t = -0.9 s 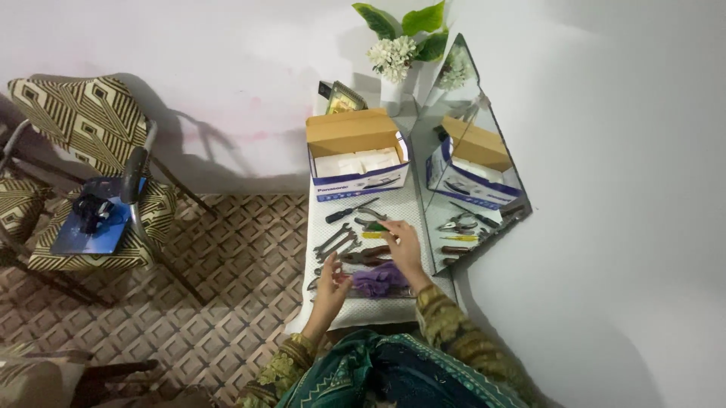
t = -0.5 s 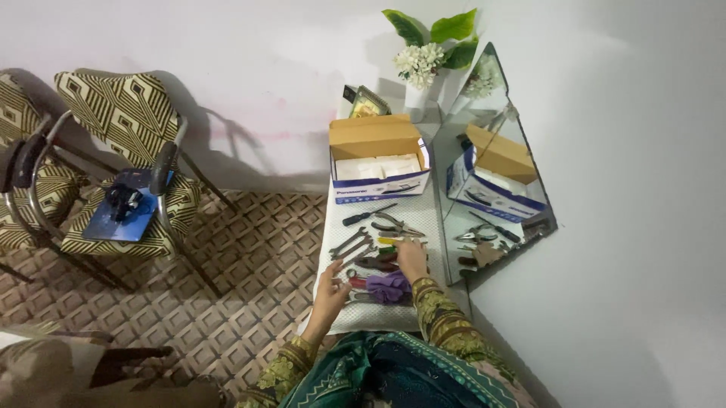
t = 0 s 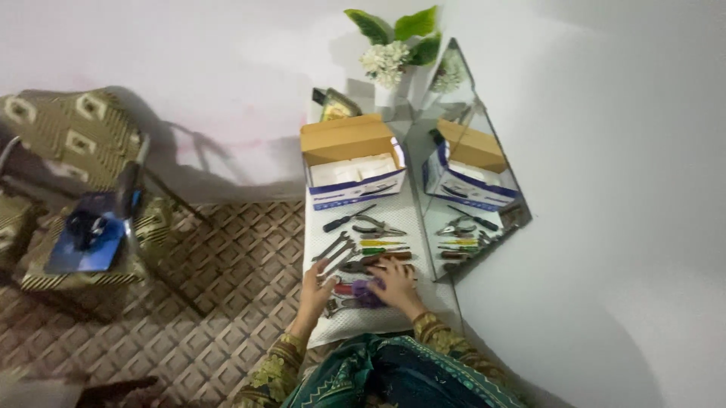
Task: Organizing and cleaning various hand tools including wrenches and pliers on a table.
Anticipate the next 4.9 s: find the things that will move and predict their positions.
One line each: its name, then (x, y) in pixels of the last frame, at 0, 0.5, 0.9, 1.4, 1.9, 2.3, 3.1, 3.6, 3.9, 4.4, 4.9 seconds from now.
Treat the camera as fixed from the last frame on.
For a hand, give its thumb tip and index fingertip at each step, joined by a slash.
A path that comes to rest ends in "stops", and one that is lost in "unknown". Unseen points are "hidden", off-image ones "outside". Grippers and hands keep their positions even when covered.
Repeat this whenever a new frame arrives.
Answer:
dark-handled screwdriver: (345, 220) (345, 220) (347, 213) (335, 210) (306, 221) (330, 230) (347, 229) (353, 232) (344, 237) hidden hidden
purple cloth: (368, 291) (368, 291) (368, 291) (368, 291) (363, 272) (390, 261) (387, 269) (388, 250) (343, 220) (331, 222) (335, 228)
left hand: (335, 279)/(326, 259) (327, 236)/(323, 221) (324, 232)/(318, 223) (317, 225)/(309, 217) (301, 228)/(294, 218) (332, 235)/(329, 223) (352, 235)/(349, 220) (360, 239)/(356, 225) (349, 232)/(356, 228) (349, 239)/(346, 232) (346, 238)/(347, 228)
right hand: (366, 286)/(370, 266) (358, 306)/(365, 271) (357, 304)/(365, 269) (359, 302)/(365, 268) (369, 284)/(370, 266) (393, 269)/(399, 259) (388, 277)/(395, 260) (390, 256)/(398, 245) (358, 231)/(358, 212) (343, 231)/(343, 220) (341, 238)/(346, 218)

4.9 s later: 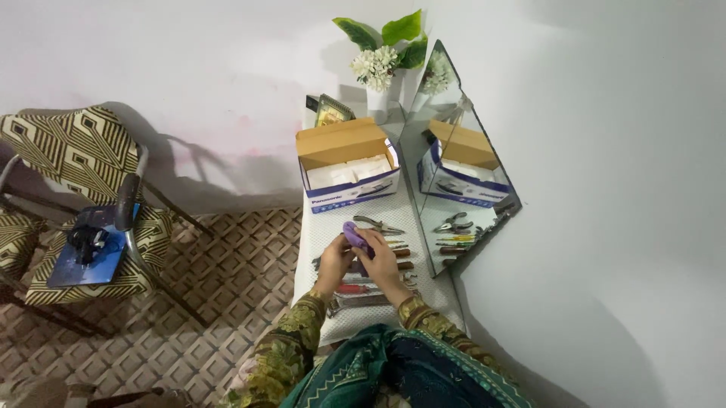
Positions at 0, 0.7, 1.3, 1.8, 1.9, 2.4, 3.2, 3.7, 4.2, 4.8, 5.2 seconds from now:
purple cloth: (355, 238) (356, 244) (359, 246) (360, 245) (362, 250) (372, 245) (367, 252) (373, 253) (366, 248) (368, 244) (369, 255)
left hand: (356, 249)/(356, 238) (352, 234)/(350, 232) (349, 229)/(351, 232) (352, 230)/(351, 231) (354, 231)/(353, 232) (357, 231)/(355, 233) (356, 231)/(352, 237) (359, 233)/(356, 236) stops
right hand: (352, 249)/(356, 229) (353, 249)/(356, 229) (356, 248)/(360, 234) (354, 247)/(360, 236) (357, 251)/(363, 241) (370, 248)/(372, 239) (367, 255)/(366, 242) (373, 254)/(373, 246) (363, 251)/(369, 237) (364, 245)/(371, 233) (363, 249)/(368, 240)

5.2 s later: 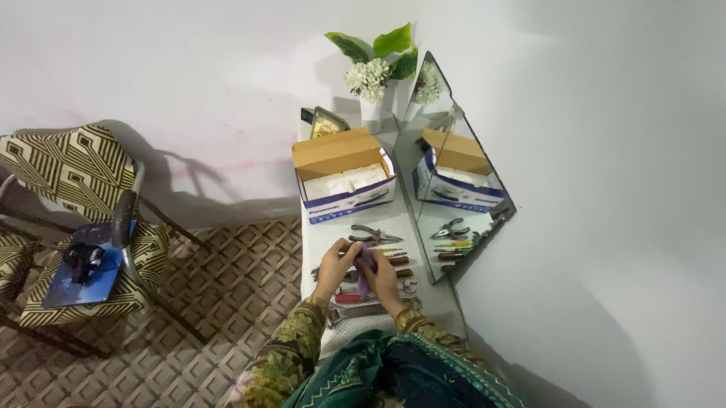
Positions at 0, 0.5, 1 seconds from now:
purple cloth: (365, 264) (371, 247) (370, 250)
right hand: (359, 259)/(364, 249) (369, 251)/(379, 242) (365, 254)/(373, 247)

